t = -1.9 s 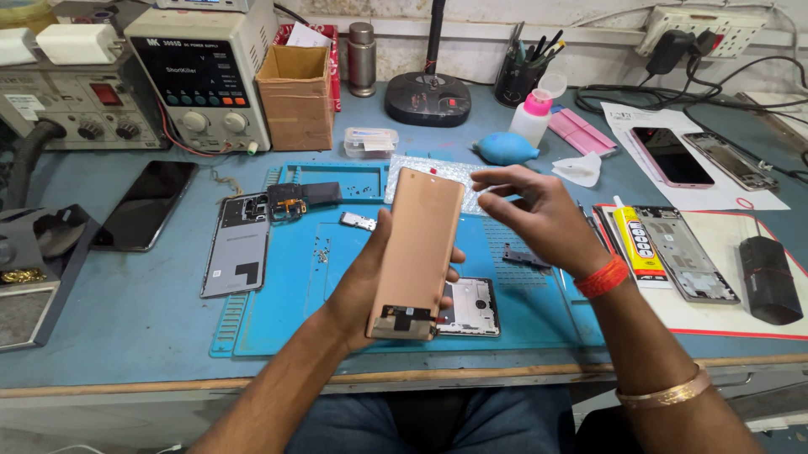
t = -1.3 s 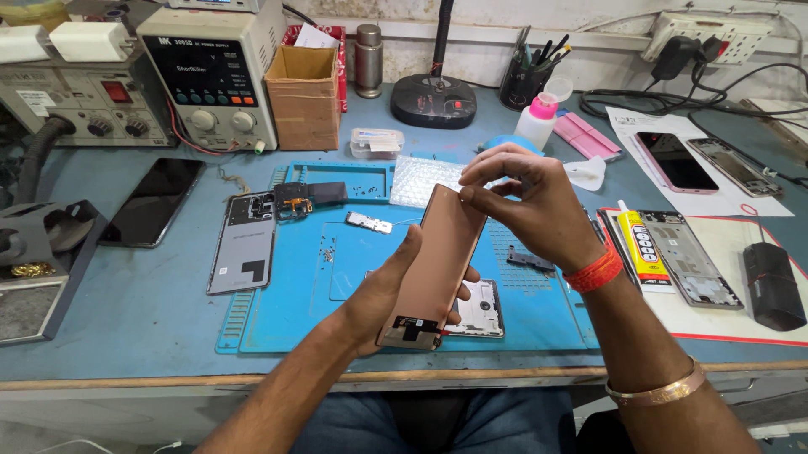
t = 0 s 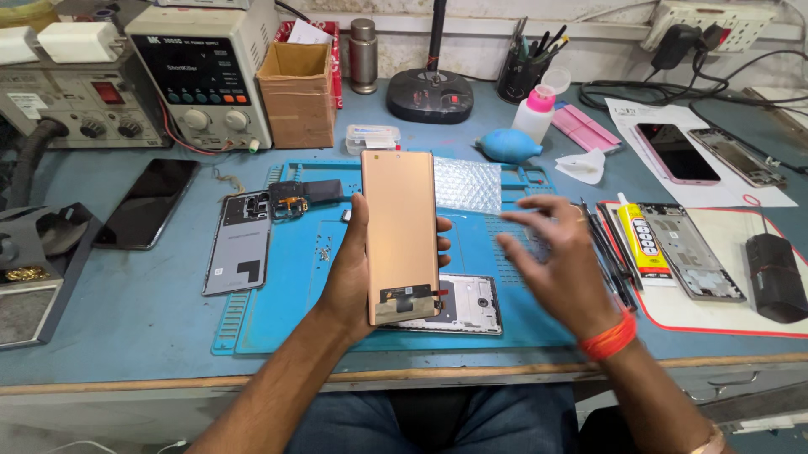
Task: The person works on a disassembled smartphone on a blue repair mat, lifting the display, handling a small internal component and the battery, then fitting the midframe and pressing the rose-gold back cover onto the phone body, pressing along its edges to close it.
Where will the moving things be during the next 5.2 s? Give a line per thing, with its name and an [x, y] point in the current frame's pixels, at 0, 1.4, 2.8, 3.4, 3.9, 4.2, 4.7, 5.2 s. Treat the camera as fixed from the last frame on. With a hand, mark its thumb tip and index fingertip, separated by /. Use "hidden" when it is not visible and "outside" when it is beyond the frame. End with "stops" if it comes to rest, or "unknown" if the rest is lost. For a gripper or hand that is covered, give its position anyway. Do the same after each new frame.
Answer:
phone display panel with rose-gold backing: [401, 237] [405, 236] [467, 246] [546, 211] [526, 212] [529, 213] [554, 189] [529, 204]
phone midframe body: [448, 304] [448, 304] [448, 304] [448, 304] [448, 304] [448, 304] [448, 304] [431, 276]
left hand: [350, 196]/[434, 213] [408, 221]/[436, 208] [461, 230]/[471, 224] [502, 298]/[494, 281] [495, 297]/[496, 298] [500, 306]/[491, 277] [372, 347]/[402, 250] [394, 299]/[384, 221]
right hand: [507, 242]/[510, 219] [557, 234]/[572, 197] [513, 241]/[454, 248] [534, 236]/[551, 190] [533, 237]/[518, 198] [539, 234]/[519, 195] [542, 233]/[553, 168] [502, 262]/[537, 180]

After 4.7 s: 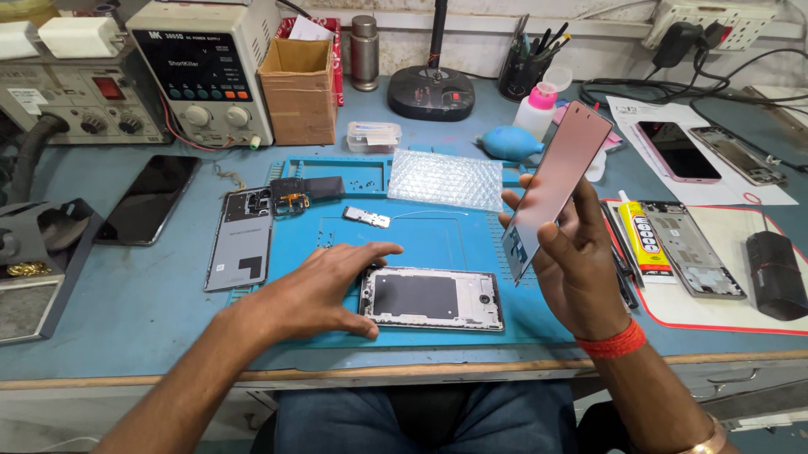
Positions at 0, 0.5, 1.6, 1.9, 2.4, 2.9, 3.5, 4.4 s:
phone display panel with rose-gold backing: [555, 187] [530, 201] [492, 221] [491, 228] [460, 242] [455, 242] [457, 211] [429, 198]
phone midframe body: [431, 300] [432, 273] [448, 247] [450, 242] [453, 242] [450, 242] [453, 215] [427, 202]
left hand: [372, 344]/[403, 248] [395, 296]/[385, 218] [447, 248]/[403, 175] [452, 243]/[410, 167] [456, 247]/[418, 166] [454, 250]/[419, 172] [448, 225]/[424, 182] [370, 194]/[356, 159]
right hand: [543, 230]/[554, 165] [503, 259]/[538, 178] [476, 281]/[510, 205] [474, 291]/[489, 212] [465, 295]/[461, 217] [457, 302]/[456, 224] [448, 265]/[468, 204] [513, 260]/[519, 234]

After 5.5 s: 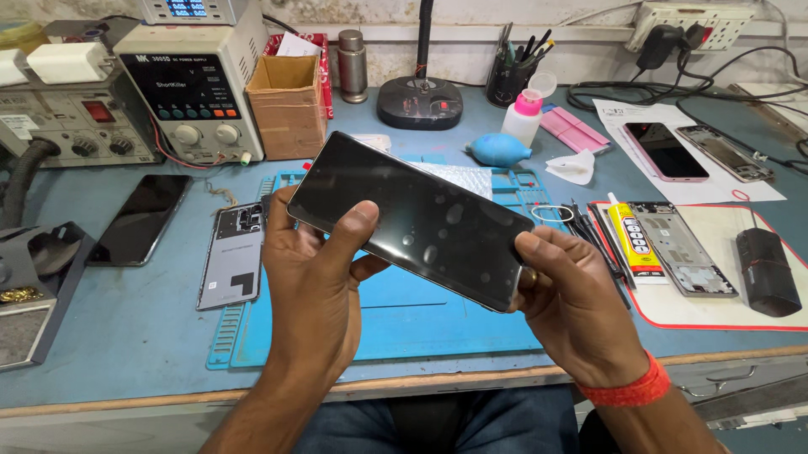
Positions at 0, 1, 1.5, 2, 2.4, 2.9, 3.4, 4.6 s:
phone display panel with rose-gold backing: [410, 219] [414, 221] [410, 214] [396, 211] [409, 232] [423, 242] [426, 245] [450, 242]
phone midframe body: [409, 223] [413, 224] [408, 217] [388, 218] [405, 234] [414, 244] [417, 247] [423, 250]
left hand: [366, 208]/[337, 181] [371, 210]/[345, 181] [370, 202]/[348, 178] [397, 227]/[341, 140] [422, 235]/[374, 155] [437, 252]/[401, 168] [439, 261]/[406, 171] [451, 266]/[416, 182]
right hand: [531, 239]/[519, 253] [523, 246]/[516, 248] [504, 253]/[501, 234] [467, 266]/[448, 246] [453, 274]/[441, 234] [433, 306]/[423, 240] [429, 312]/[426, 237] [434, 316]/[438, 232]

